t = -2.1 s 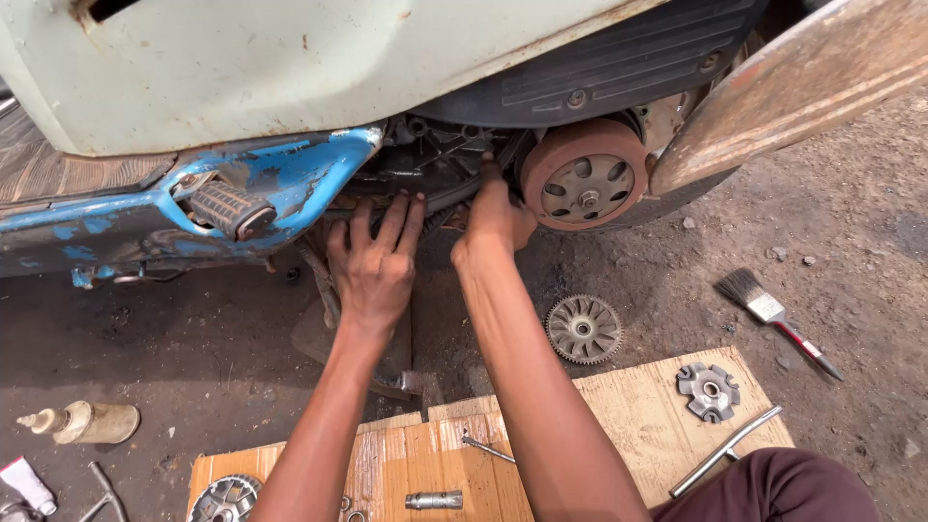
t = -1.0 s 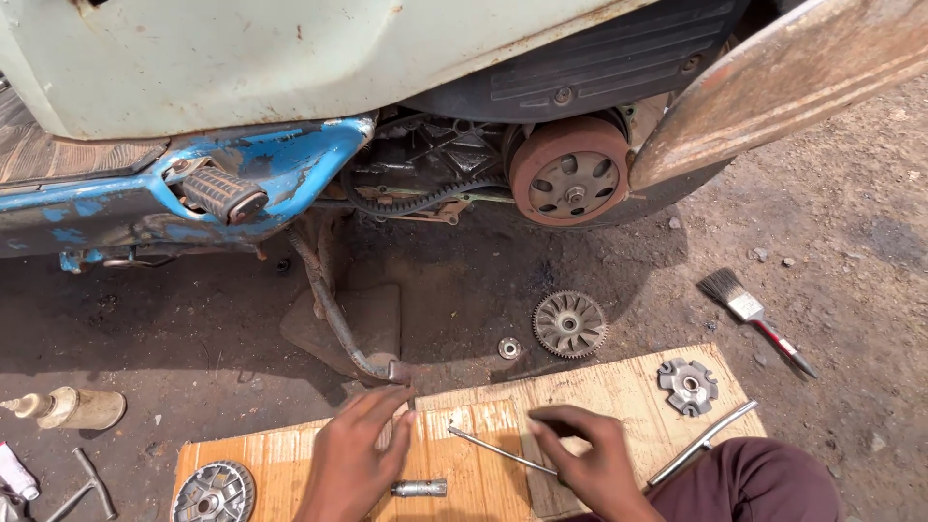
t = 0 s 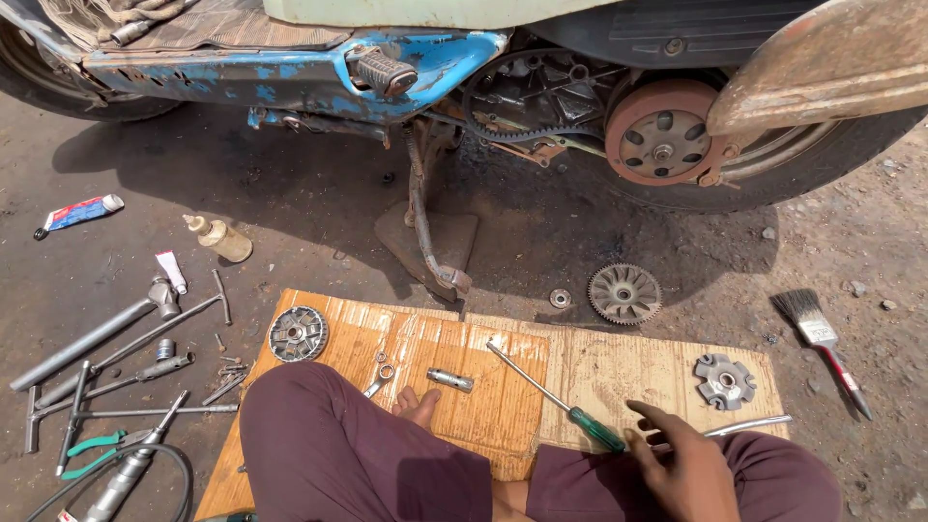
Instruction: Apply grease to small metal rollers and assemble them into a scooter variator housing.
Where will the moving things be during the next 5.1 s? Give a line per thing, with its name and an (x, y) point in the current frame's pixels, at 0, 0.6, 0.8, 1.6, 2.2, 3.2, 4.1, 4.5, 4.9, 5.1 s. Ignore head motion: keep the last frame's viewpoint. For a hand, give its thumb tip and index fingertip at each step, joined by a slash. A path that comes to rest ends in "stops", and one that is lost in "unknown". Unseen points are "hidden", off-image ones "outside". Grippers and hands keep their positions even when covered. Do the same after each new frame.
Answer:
green-handled screwdriver: (560, 403) (533, 338) (534, 289) (531, 261) stops
tubular socket spanner: (450, 380) (479, 390) (504, 332) (505, 248) stops
round variator housing: (297, 334) (297, 334) (297, 334) (297, 334) (347, 317) (604, 368) (538, 314) (542, 305) (482, 300) (482, 300)
shiny metal bushing sleeve: hidden hidden hidden hidden hidden (515, 362) (420, 356) stops
bunch of small metal rollers: hidden hidden hidden (314, 325) (350, 315) (598, 381) (533, 379) (507, 379) hidden hidden
left hand: (438, 404)/(429, 404) (461, 413)/(468, 398) (506, 352)/(497, 351) (317, 345)/(270, 312) (374, 338)/(326, 302) (521, 404)/(518, 342) (524, 329)/(552, 316) (500, 356)/(511, 359) (497, 377)/(497, 371) (494, 379)/(496, 373)
right hand: (642, 410)/(653, 392) (540, 376)/(552, 369) (526, 325)/(540, 326) (523, 321)/(523, 309) (614, 404)/(617, 391) (621, 383)/(619, 369) (537, 385)/(528, 355) (604, 327)/(595, 322) (618, 340)/(625, 336) (620, 339)/(626, 335)

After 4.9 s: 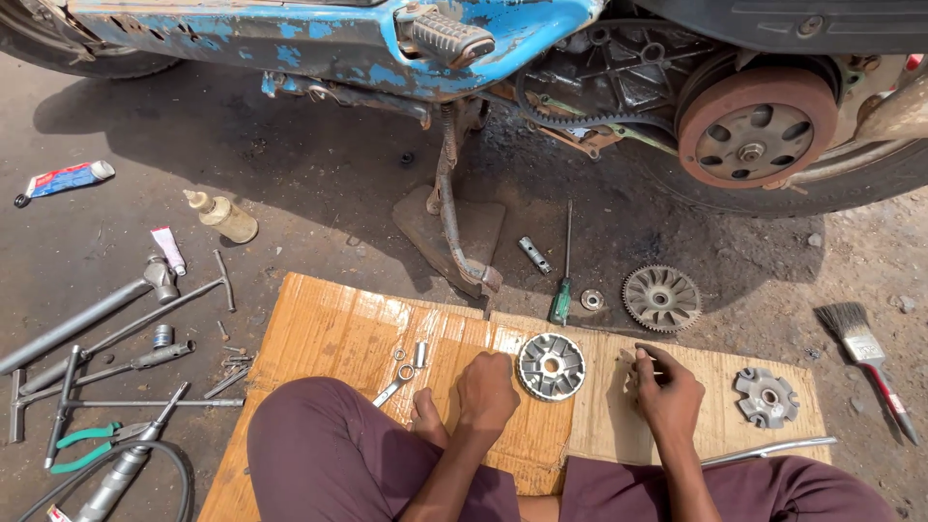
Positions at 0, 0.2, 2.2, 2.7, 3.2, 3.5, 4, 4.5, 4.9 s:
red and blue grease tube: (67, 178) (67, 178) hidden hidden (478, 302) (563, 393) (562, 429) (595, 445) (605, 447)
white tube cap: (103, 170) (103, 170) hidden hidden (450, 223) (630, 368) (603, 414) (652, 487) (656, 473)

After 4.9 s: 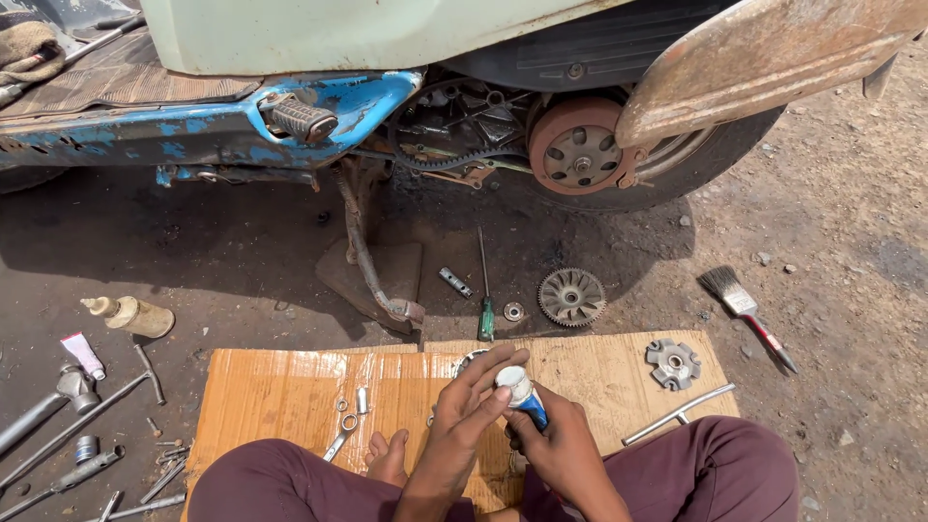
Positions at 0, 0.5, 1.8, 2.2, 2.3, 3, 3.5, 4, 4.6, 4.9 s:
red and blue grease tube: (526, 402) (499, 463) (539, 476) (502, 496) (501, 499) (501, 521) outside (499, 514) (482, 386) (468, 404)
white tube cap: (512, 383) (478, 444) (397, 379) stops
left hand: (509, 389)/(510, 350) (488, 454)/(499, 418) (413, 394)/(388, 364) (516, 507)/(511, 486) (512, 512)/(510, 495) outside/(501, 521) (503, 521)/(488, 520) (499, 483)/(504, 487) (499, 380)/(490, 382) (447, 362)/(464, 405)
right hand: (510, 413)/(510, 393) (485, 479)/(483, 449) (528, 452)/(538, 444) (506, 477)/(500, 454) (511, 503)/(505, 492) (506, 516)/outside (510, 521)/(514, 506) (510, 498)/(517, 500) (505, 401)/(509, 357) (466, 431)/(481, 382)

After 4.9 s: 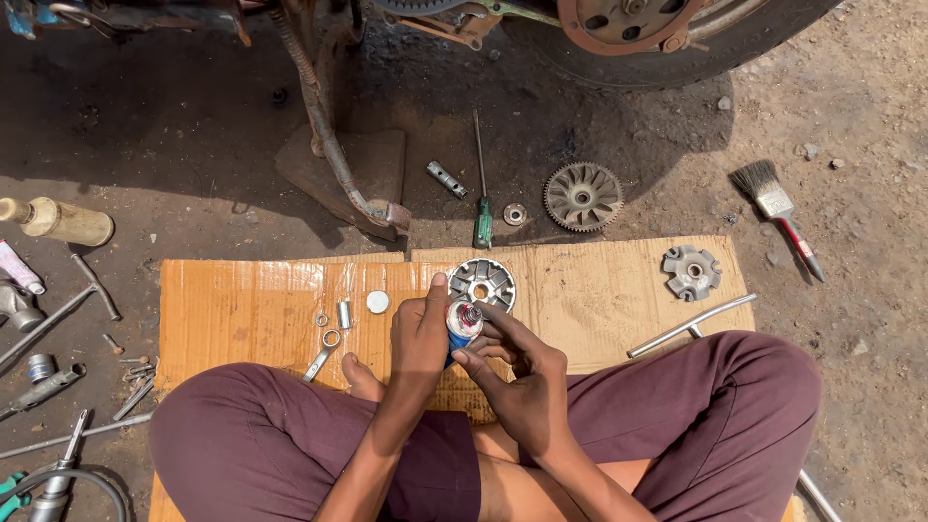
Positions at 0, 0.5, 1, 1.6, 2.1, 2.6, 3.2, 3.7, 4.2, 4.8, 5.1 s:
red and blue grease tube: (461, 326) (464, 326) (462, 324) (420, 326) (303, 292) (386, 284) (457, 314) (458, 313) (434, 314) (408, 322) (310, 308)
left hand: (437, 277)/(456, 325) (436, 280)/(455, 334) (435, 279)/(445, 333) (430, 276)/(436, 322) (354, 227)/(336, 264) (399, 231)/(381, 286) (458, 265)/(452, 316) (457, 264)/(450, 316) (452, 264)/(437, 317) (458, 277)/(441, 316) (367, 248)/(352, 277)
right hand: (460, 357)/(479, 301) (485, 351)/(494, 305) (496, 340)/(493, 307) (493, 353)/(489, 306) (549, 347)/(529, 306) (527, 346)/(505, 303) (538, 345)/(508, 311) (541, 346)/(511, 310) (550, 359)/(520, 315) (524, 365)/(489, 317) (556, 356)/(529, 335)

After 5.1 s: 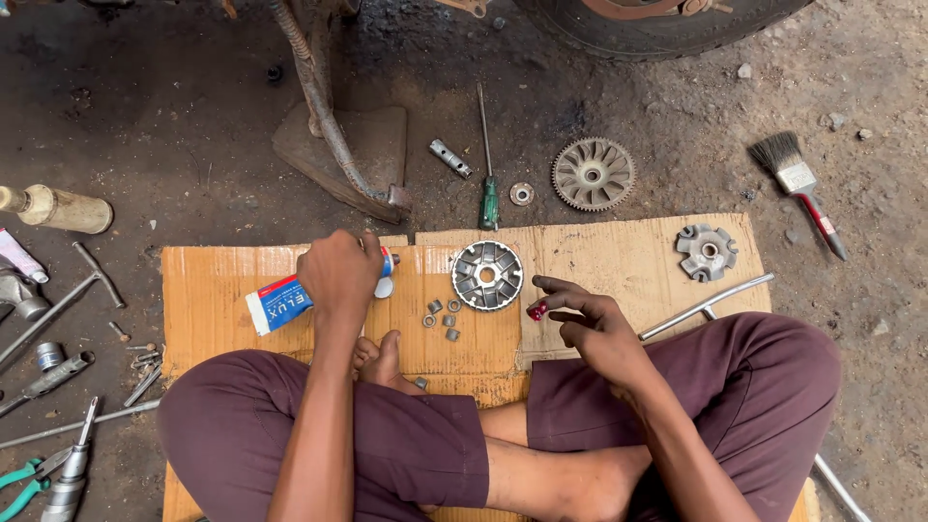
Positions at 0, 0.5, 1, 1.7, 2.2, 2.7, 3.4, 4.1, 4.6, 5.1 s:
round variator housing: (487, 276) (489, 268) (503, 272) (509, 278) (509, 279) stops
red and blue grease tube: (315, 289) (337, 266) (337, 266) (337, 266) (337, 266) (337, 266) (326, 271) (450, 302) (461, 317) (452, 317)
left hand: (371, 227)/(356, 257) (467, 255)/(461, 239) (494, 224)/(496, 205) (497, 259)/(494, 249) (500, 256)/(497, 248) (503, 260)/(501, 251) (376, 246)/(374, 232) (457, 247)/(451, 298) (450, 254)/(461, 317) (446, 257)/(446, 317)
right hand: (566, 336)/(538, 315) (543, 319)/(512, 280) (561, 313)/(529, 265) (514, 301)/(509, 254) (511, 306)/(507, 261) (513, 305)/(511, 273) (568, 289)/(552, 271) (465, 334)/(500, 264) (485, 352)/(514, 300) (519, 366)/(512, 310)

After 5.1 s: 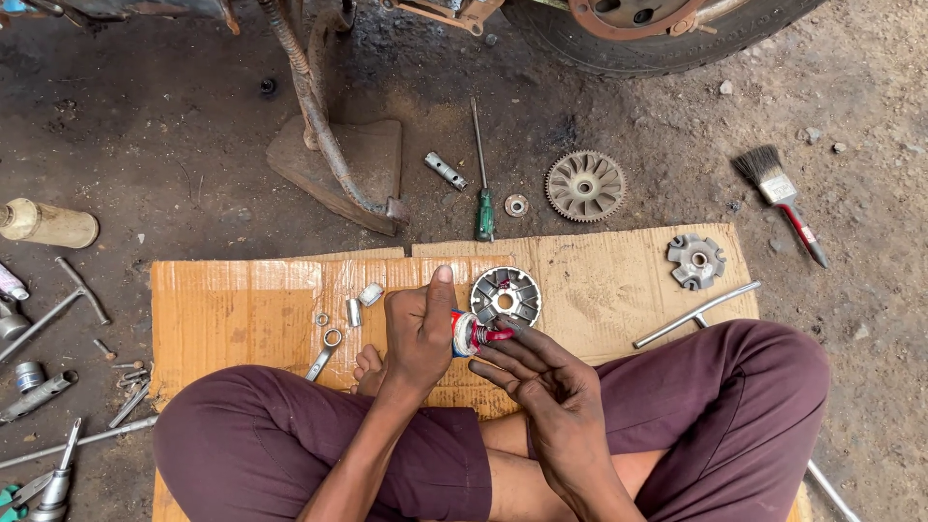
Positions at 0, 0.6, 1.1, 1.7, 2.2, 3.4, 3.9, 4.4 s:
red and blue grease tube: (450, 334) (410, 314) (403, 321) (286, 282) (279, 339) (279, 339) (279, 339) (302, 350)
left hand: (442, 273)/(442, 333) (442, 269)/(438, 323) (453, 278)/(439, 323) (352, 257)/(334, 270) (463, 284)/(450, 282) (489, 301)/(475, 298) (388, 289)/(392, 276) (306, 326)/(316, 314)
right hand: (517, 381)/(508, 325) (516, 393)/(492, 333) (522, 368)/(485, 317) (552, 355)/(525, 315) (485, 351)/(488, 277) (496, 352)/(503, 300) (525, 325)/(557, 278) (525, 308)/(558, 262)

